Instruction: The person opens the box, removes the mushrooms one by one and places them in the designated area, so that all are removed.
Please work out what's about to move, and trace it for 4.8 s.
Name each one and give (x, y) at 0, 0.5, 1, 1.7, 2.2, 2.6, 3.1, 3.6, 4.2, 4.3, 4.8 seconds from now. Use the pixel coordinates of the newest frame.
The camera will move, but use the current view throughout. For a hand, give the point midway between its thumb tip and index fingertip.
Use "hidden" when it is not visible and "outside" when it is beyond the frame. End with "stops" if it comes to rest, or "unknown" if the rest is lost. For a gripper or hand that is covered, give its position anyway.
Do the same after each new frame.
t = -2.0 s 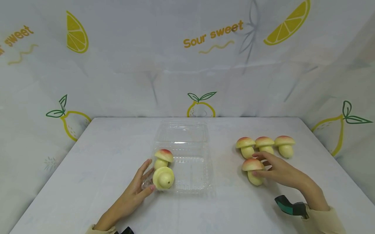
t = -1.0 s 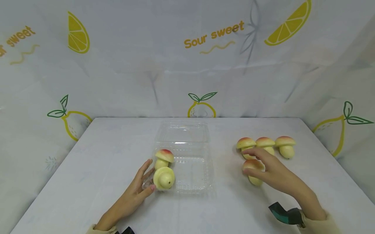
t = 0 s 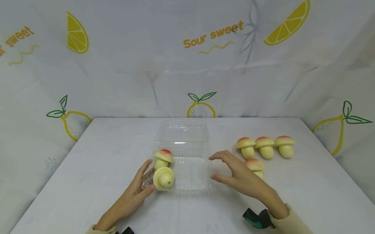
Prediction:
cream mushroom with reddish cap: (164, 179) (164, 179) (164, 179) (164, 179) (166, 178) (171, 177) (177, 178) (182, 178) (186, 172) (187, 170) (192, 166)
right hand: (214, 168) (200, 170) (184, 175) (170, 178) (174, 180) (179, 178) (180, 177) (185, 179) (187, 173) (187, 171) (191, 165)

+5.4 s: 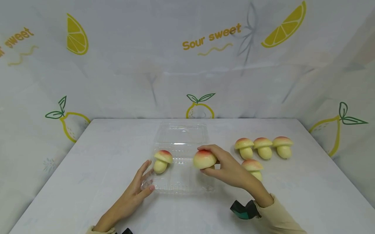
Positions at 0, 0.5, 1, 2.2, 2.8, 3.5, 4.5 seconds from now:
cream mushroom with reddish cap: (206, 162) (219, 161) (235, 159) (268, 160) (277, 160) (277, 163) (274, 167)
right hand: (204, 161) (216, 159) (234, 158) (269, 157) (278, 156) (280, 159) (277, 163)

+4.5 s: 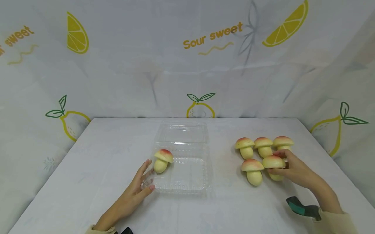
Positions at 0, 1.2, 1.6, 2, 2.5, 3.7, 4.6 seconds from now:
right hand: (277, 163) (277, 161) (279, 160) (279, 158) (274, 156) (242, 160) (215, 163)

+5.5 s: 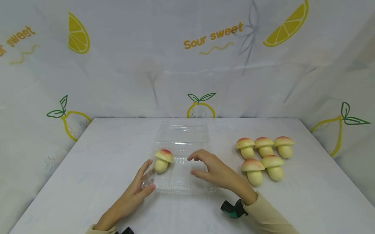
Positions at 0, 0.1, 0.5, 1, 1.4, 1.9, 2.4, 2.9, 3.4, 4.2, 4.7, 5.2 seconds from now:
cream mushroom with reddish cap: (163, 160) (163, 160) (163, 160) (163, 160) (163, 160) (162, 164) (161, 168) (160, 175) (162, 176) (168, 176) (172, 173) (180, 168)
right hand: (194, 167) (192, 167) (185, 165) (177, 165) (171, 163) (169, 165) (168, 168) (164, 175) (163, 175) (166, 173) (169, 173) (177, 167)

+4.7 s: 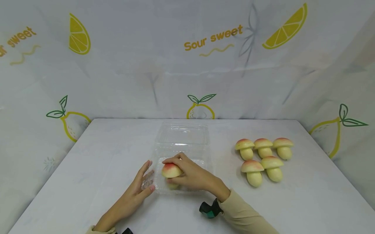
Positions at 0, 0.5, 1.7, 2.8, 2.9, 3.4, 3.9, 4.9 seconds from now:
cream mushroom with reddish cap: (172, 174) (180, 169) (202, 162) (237, 156) (241, 155) (260, 151) (275, 151) (297, 159)
right hand: (169, 174) (177, 168) (201, 161) (237, 152) (241, 151) (259, 148) (275, 147) (299, 155)

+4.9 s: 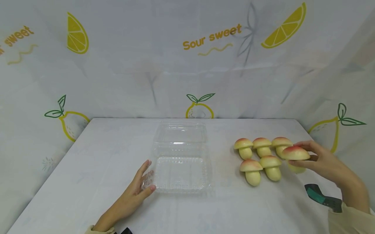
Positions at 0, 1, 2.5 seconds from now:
cream mushroom with reddish cap: (295, 158) (294, 165) (293, 166)

